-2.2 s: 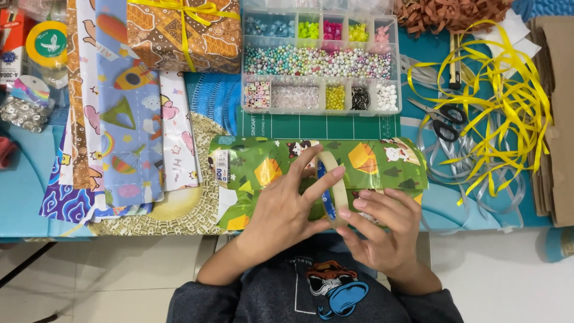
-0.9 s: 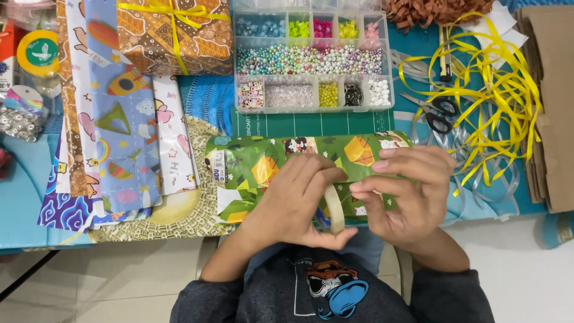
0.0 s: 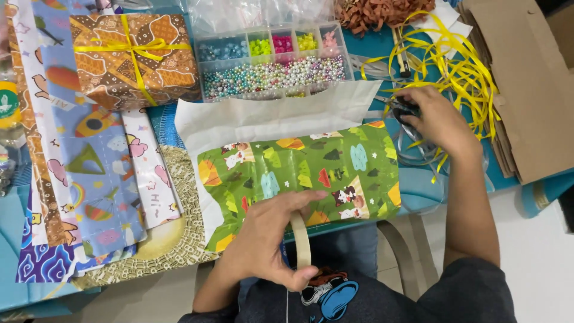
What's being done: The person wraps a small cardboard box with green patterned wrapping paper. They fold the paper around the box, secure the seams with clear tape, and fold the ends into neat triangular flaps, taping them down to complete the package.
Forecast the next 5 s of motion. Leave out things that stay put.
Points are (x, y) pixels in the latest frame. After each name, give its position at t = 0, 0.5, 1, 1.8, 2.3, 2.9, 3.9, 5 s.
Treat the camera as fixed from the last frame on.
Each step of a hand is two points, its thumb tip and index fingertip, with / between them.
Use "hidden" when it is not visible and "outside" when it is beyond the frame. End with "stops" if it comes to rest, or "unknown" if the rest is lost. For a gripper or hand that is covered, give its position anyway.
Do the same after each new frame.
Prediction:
box in green patterned wrapping paper: (294, 175) (294, 175) (294, 175) (294, 175) (294, 175) (294, 175) (289, 176) (290, 191)
roll of clear tape: (300, 244) (302, 241) (304, 242) (303, 243) (326, 259) (425, 136) (419, 137) (419, 137)
black-handled scissors: (400, 107) (453, 85) (371, 213) (385, 208) (341, 202) (446, 122) (435, 127) (435, 127)
left hand: (316, 267)/(323, 198) (316, 264)/(324, 192) (321, 260)/(326, 190) (320, 258)/(324, 181) (347, 303)/(275, 228) (290, 256)/(231, 239) (322, 235)/(294, 167) (322, 224)/(287, 166)
right hand: (404, 117)/(397, 96) (442, 104)/(457, 74) (380, 218)/(353, 206) (390, 217)/(359, 205) (330, 229)/(330, 190) (438, 133)/(463, 116) (310, 152)/(296, 146) (314, 151)/(311, 151)

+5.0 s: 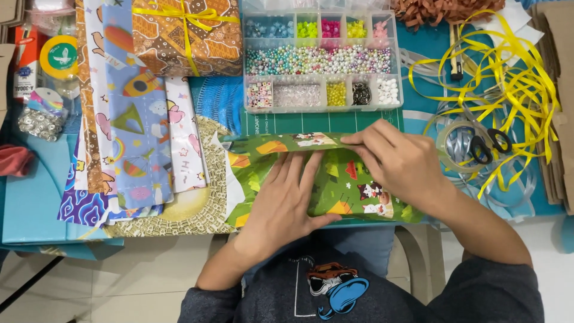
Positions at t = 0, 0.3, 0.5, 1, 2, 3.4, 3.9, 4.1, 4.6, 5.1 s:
left hand: (345, 216)/(320, 152) (342, 212)/(327, 176) (342, 213)/(325, 179) (341, 216)/(324, 174) (338, 215)/(336, 181) (340, 220)/(318, 171) stops
right hand: (351, 140)/(348, 139) (352, 157)/(348, 158) (356, 171)/(342, 167) (344, 189)/(337, 176) (327, 199)/(328, 196) (326, 198)/(340, 183) (333, 180)/(338, 178) (332, 182)/(336, 181) (329, 182)/(336, 176) (338, 158)/(355, 137)

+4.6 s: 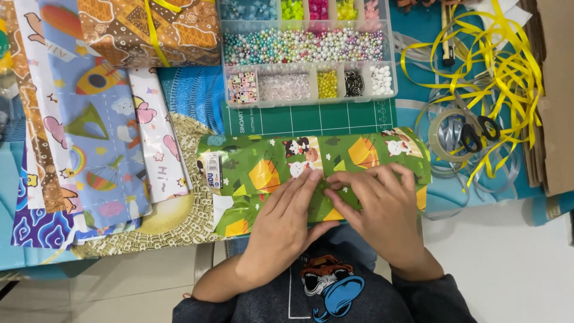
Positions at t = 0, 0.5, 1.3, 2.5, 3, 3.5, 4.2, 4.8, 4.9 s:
box in green patterned wrapping paper: (312, 181) (313, 182) (289, 180) (269, 178) (269, 182) (274, 178) stops
left hand: (341, 222)/(316, 176) (337, 221)/(317, 177) (367, 225)/(362, 153) (347, 183)/(346, 183) (346, 215)/(343, 192) (340, 188)/(345, 188) (367, 208)/(355, 186) (374, 199)/(352, 183) (374, 200)/(357, 175)
right hand: (327, 186)/(334, 180) (336, 161)/(354, 137) (392, 156)/(416, 126) (350, 211)/(351, 196) (379, 202)/(377, 200) (351, 212)/(355, 211) (352, 224)/(357, 193) (362, 207)/(365, 202) (363, 207)/(369, 203)

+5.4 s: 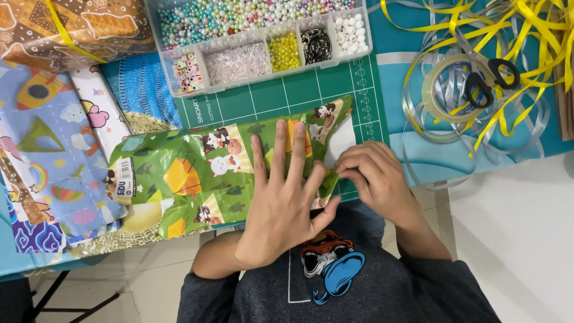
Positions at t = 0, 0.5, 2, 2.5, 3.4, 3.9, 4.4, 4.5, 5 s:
left hand: (341, 195)/(313, 172) (326, 187)/(313, 173) (315, 181)/(313, 137) (320, 181)/(313, 136) (313, 182)/(323, 148) (308, 187)/(321, 150) stops
right hand: (339, 169)/(339, 169) (331, 165)/(330, 157) (315, 141)/(334, 132) (330, 196)/(320, 175) (320, 210)/(312, 191) (326, 211)/(320, 188) (323, 203)/(318, 185) (319, 217)/(314, 199) (319, 218)/(317, 181)

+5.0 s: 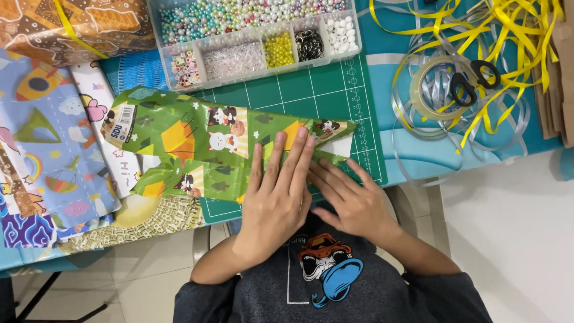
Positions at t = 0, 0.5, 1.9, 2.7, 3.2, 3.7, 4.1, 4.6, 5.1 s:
box in green patterned wrapping paper: (227, 154) (228, 153) (227, 155) (221, 149) (218, 146) stops
left hand: (303, 178)/(313, 140) (307, 173)/(316, 150) (308, 172)/(316, 134) (302, 171)/(303, 144) (302, 172)/(300, 145) (306, 174)/(305, 159) (303, 171)/(312, 152) (304, 179)/(308, 151) (303, 183)/(307, 151)
right hand: (311, 209)/(309, 173) (332, 140)/(354, 106) (326, 141)/(337, 139) (311, 157)/(315, 161) (307, 165)/(310, 167) (305, 175)/(321, 172) (318, 140)/(311, 116) (311, 155)/(310, 132) (315, 163)/(312, 136)

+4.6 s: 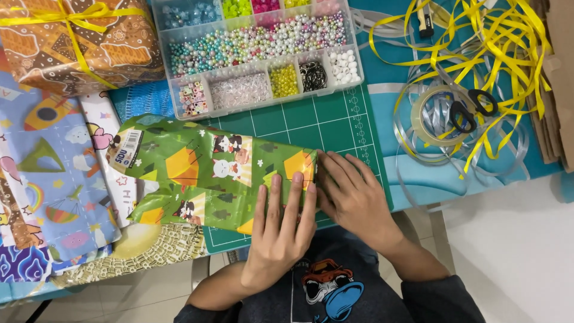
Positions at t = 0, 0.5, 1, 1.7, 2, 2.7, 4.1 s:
left hand: (309, 212)/(312, 185) (308, 216)/(312, 185) (300, 215)/(312, 186) (318, 217)/(311, 189) (315, 211)/(304, 193) (310, 209)/(307, 196) (320, 220)/(305, 208)
right hand: (314, 186)/(313, 164) (319, 194)/(315, 168) (324, 191)/(310, 175) (315, 216)/(310, 197) (316, 209)/(313, 177) (361, 217)/(349, 203) (323, 211)/(315, 207)

